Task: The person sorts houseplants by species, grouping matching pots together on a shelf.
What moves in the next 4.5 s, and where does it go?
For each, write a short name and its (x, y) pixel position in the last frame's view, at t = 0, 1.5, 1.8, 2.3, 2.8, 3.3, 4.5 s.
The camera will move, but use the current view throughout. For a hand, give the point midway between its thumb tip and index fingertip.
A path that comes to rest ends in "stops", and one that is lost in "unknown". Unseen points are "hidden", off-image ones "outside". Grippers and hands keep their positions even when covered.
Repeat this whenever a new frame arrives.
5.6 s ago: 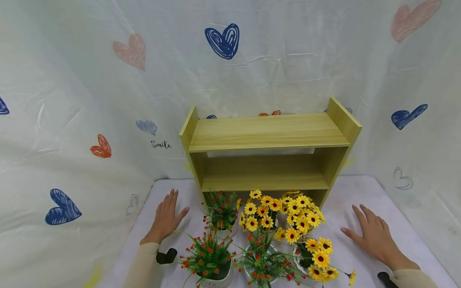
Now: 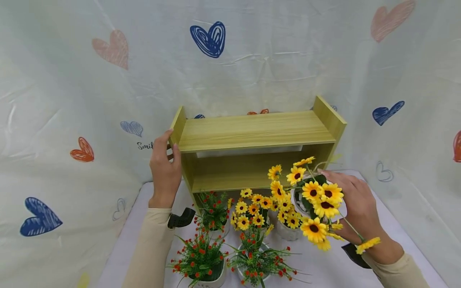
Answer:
sparse yellow sunflowers in white pot: (316, 202) (296, 103) (298, 102) (304, 103) stops
right hand: (321, 197) (299, 111) (303, 112) (305, 119) (310, 115) (314, 177) (273, 265)

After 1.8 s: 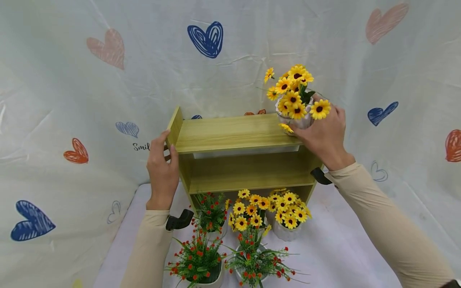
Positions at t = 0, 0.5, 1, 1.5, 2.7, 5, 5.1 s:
sparse yellow sunflowers in white pot: (295, 102) (301, 104) stops
red flowering grass in round white pot: (252, 262) (252, 262) (252, 262) (252, 262) (252, 262) (277, 268) (280, 262)
right hand: (300, 113) (302, 120) (307, 115) (311, 177) (271, 265) (279, 252) (288, 249)

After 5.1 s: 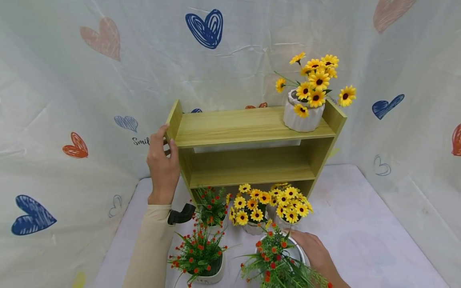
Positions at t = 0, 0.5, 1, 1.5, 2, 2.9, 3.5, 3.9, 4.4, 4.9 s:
red flowering grass in round white pot: (281, 258) (297, 228) (295, 189) (290, 166) (286, 162) (286, 158) stops
right hand: (289, 245) (305, 212) (306, 180) (304, 163) (299, 160) (284, 170) (288, 175) (303, 180) (318, 207) (303, 226)

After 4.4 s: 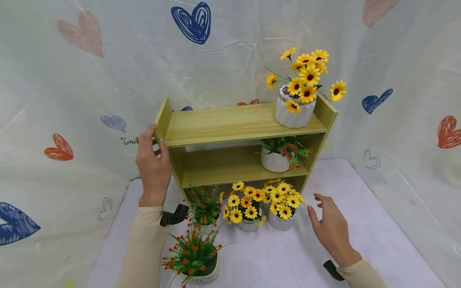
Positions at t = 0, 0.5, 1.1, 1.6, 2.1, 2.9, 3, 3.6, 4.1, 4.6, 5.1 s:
dense yellow sunflowers in white pot: (283, 206) (283, 206) (283, 206) (284, 206) (284, 206) (297, 217) (298, 218) (297, 201) (296, 176) (260, 123) (243, 97)
right hand: (311, 203) (297, 222) (287, 218) (283, 212) (284, 214) (294, 226) (294, 226) unknown

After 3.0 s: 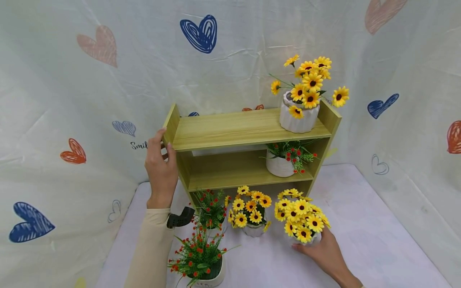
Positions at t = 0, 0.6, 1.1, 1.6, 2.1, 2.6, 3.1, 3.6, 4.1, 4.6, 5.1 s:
dense yellow sunflowers in white pot: (303, 222) (300, 202) (298, 176) (264, 127) (248, 102) (247, 98) (250, 99) stops

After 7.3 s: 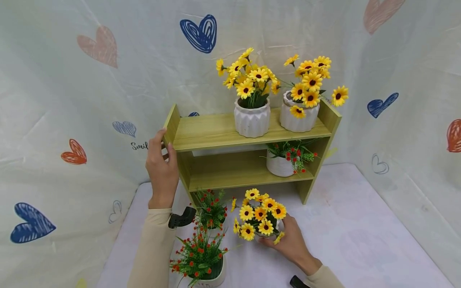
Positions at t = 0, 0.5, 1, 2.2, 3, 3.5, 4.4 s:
yellow and orange sunflowers in white pot: (261, 218) (265, 220) (264, 210) (199, 117) (194, 107) stops
right hand: (259, 226) (260, 226) (260, 214) (207, 131) (198, 118) (200, 117) (228, 197)

